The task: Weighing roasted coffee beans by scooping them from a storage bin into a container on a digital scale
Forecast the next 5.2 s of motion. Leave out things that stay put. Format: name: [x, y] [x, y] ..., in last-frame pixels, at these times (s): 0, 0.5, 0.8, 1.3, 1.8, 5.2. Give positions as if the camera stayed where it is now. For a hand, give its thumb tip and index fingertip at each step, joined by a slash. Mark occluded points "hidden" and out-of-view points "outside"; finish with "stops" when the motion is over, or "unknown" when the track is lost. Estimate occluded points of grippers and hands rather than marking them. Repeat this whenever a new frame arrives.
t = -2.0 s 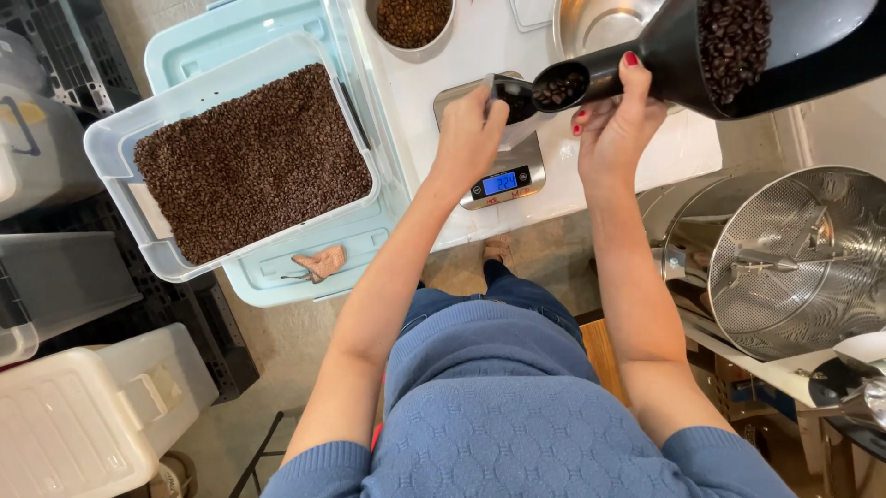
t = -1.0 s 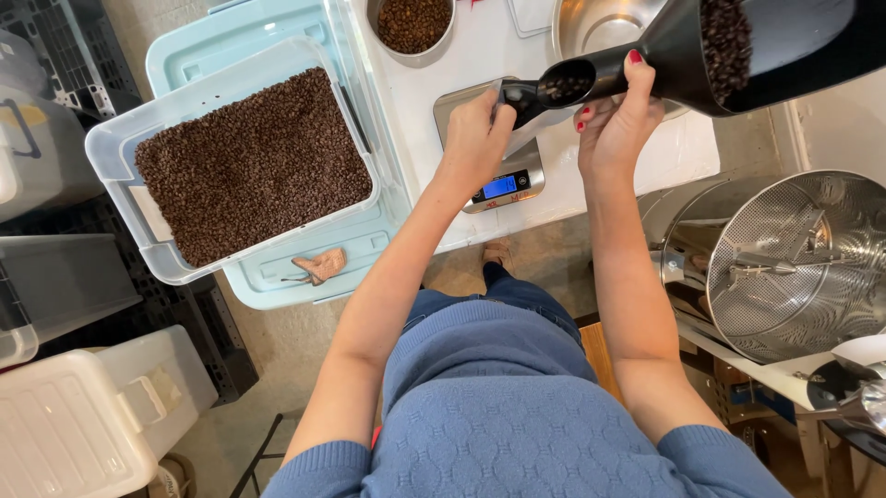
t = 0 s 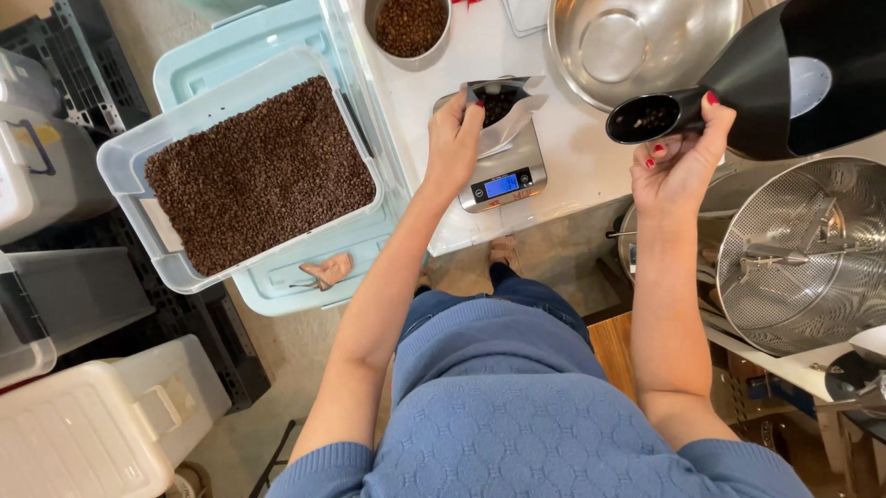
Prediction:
black funnel scoop: [782, 86] [780, 107] [781, 128] [779, 140] [781, 53] [670, 37]
white coffee pouch: [501, 113] [500, 122] [496, 130] [496, 130] [492, 131] [512, 141]
left hand: [475, 109]/[463, 129] [481, 116]/[466, 138] [443, 157]/[434, 188] [438, 216]/[439, 239] [475, 115]/[466, 145] [505, 142]/[497, 161]
right hand: [705, 101]/[683, 126] [713, 123]/[692, 148] [728, 149]/[684, 157] [724, 168]/[683, 177] [682, 98]/[660, 125] [660, 74]/[647, 72]

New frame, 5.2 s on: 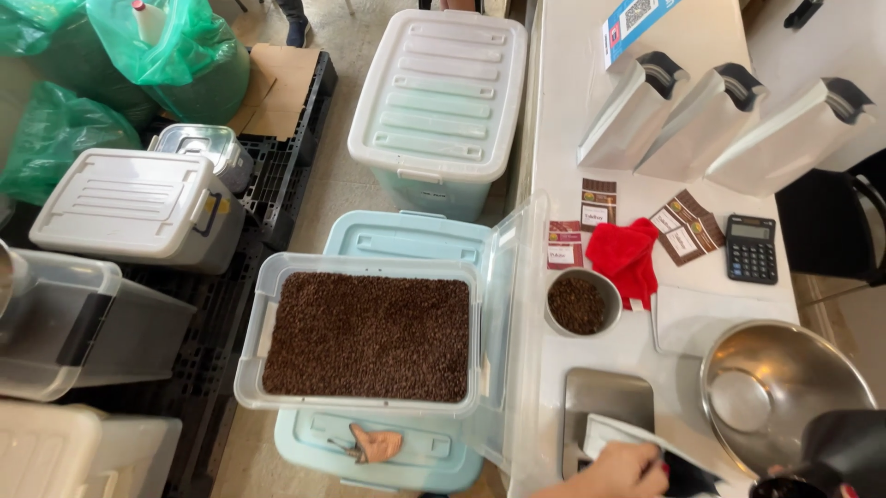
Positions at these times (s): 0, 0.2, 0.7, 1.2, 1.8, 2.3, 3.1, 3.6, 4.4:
black funnel scoop: [842, 454] [885, 486] outside outside outside outside outside outside outside
white coffee pouch: [651, 454] [645, 457] [652, 422] [660, 433] [647, 429] [647, 429] [647, 429] [647, 429] [659, 432]
left hand: [662, 467]/[645, 479] [649, 461]/[642, 471] [649, 426]/[631, 439] [674, 453]/[638, 469] [651, 450]/[620, 469] [647, 444]/[622, 466] [634, 439]/[610, 463] [631, 431]/[612, 465] [662, 420]/[639, 429]
right hand: [831, 485]/[807, 466] outside/[829, 486] outside outside outside outside outside outside [828, 439]/[807, 448]

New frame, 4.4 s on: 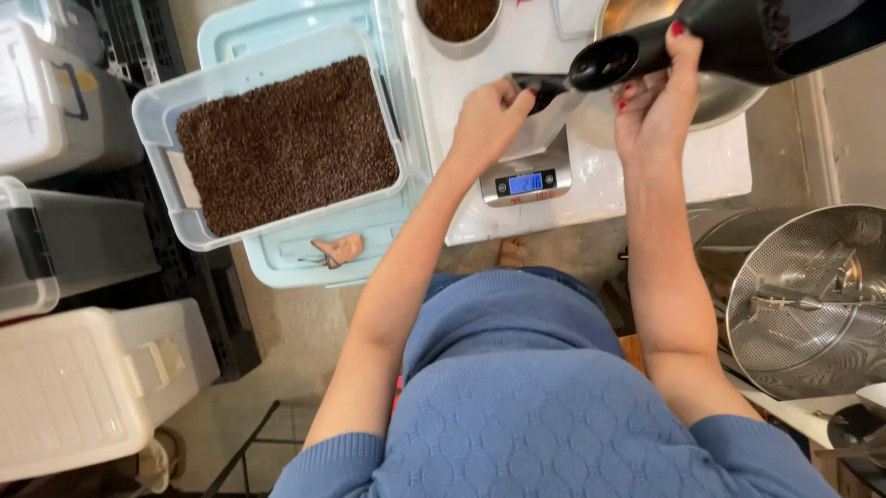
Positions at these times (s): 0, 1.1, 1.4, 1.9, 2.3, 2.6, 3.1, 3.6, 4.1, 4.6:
black funnel scoop: [755, 35] [761, 9] [762, 12] [774, 26] [794, 82] [808, 100] [803, 126] [803, 134] [808, 57] [459, 52]
left hand: [529, 88]/[514, 112] [530, 102]/[533, 120] [530, 104]/[533, 119] [529, 101]/[524, 120] [526, 100]/[515, 123] [520, 107]/[502, 130] [444, 173]/[440, 204] [377, 162]/[329, 123] [385, 167]/[341, 130] [378, 150]/[379, 111]
right hand: [674, 21]/[664, 50] [632, 42]/[654, 52] [643, 44]/[650, 60] [677, 46]/[658, 72] [722, 72]/[695, 99] [736, 97]/[708, 119] [757, 144]/[735, 182] [765, 141]/[742, 174] [705, 106]/[686, 135] [455, 140]/[461, 158]

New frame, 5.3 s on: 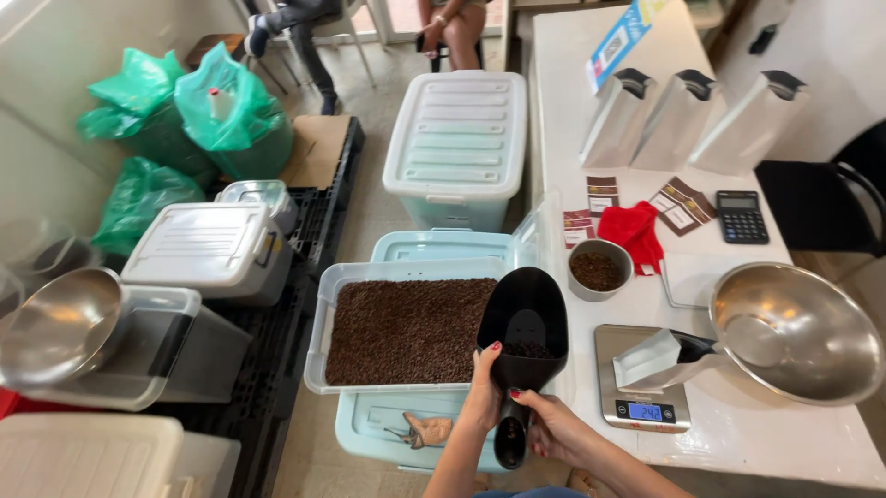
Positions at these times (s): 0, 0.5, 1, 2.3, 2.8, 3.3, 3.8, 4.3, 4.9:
black funnel scoop: [522, 346] [527, 340] [534, 352] [580, 395] [578, 400] [581, 391] [589, 372] stops
left hand: [496, 345]/[503, 339] [500, 334]/[498, 329] [508, 343]/[507, 331] [558, 392]/[563, 366] [555, 386]/[556, 365] [557, 381]/[543, 357] [550, 351]/[555, 366] [558, 354]/[565, 347] [557, 356]/[565, 350]

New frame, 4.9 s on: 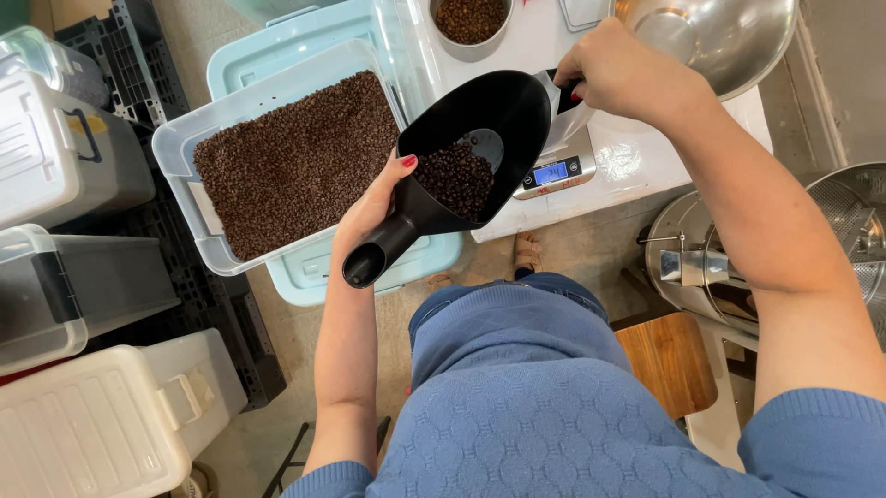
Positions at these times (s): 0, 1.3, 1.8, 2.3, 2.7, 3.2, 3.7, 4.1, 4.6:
left hand: [414, 158]/[431, 143] [431, 180]/[427, 154] [426, 173]/[430, 145] [421, 178]/[429, 151] [427, 172]/[431, 138] [434, 166]/[431, 129] [424, 162]/[435, 130] [409, 157]/[426, 134] [421, 160]/[424, 127]
right hand: [588, 87]/[570, 93] [445, 218]/[453, 224] [455, 200]/[442, 202] [456, 209]/[458, 217] [449, 196]/[453, 202] [456, 194]/[461, 206] [505, 134]/[494, 134] [585, 72]/[568, 90] [573, 100]/[562, 99]

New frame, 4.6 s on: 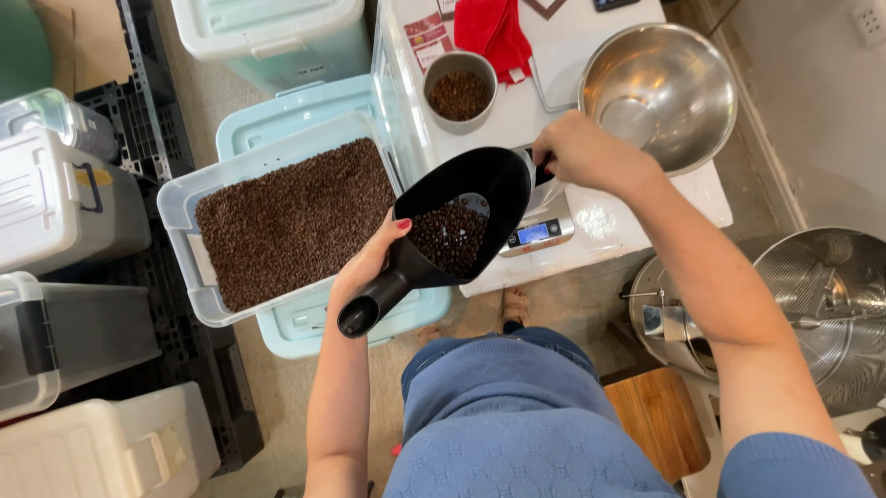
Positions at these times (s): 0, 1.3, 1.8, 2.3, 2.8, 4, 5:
black funnel scoop: [450, 225] [419, 241] [432, 246] [447, 232] [458, 229] [451, 224] [453, 224]
left hand: [415, 223]/[418, 194] [378, 252]/[392, 265] [390, 258]/[399, 244] [412, 250]/[414, 222] [428, 238]/[427, 200] [408, 230]/[414, 201] [418, 241]/[420, 208]
right hand: [550, 174]/[541, 172] [396, 258]/[406, 278] [410, 269]/[422, 291] [435, 247]/[442, 265] [450, 256]/[454, 267] [550, 154]/[544, 151] [460, 255]/[451, 253]

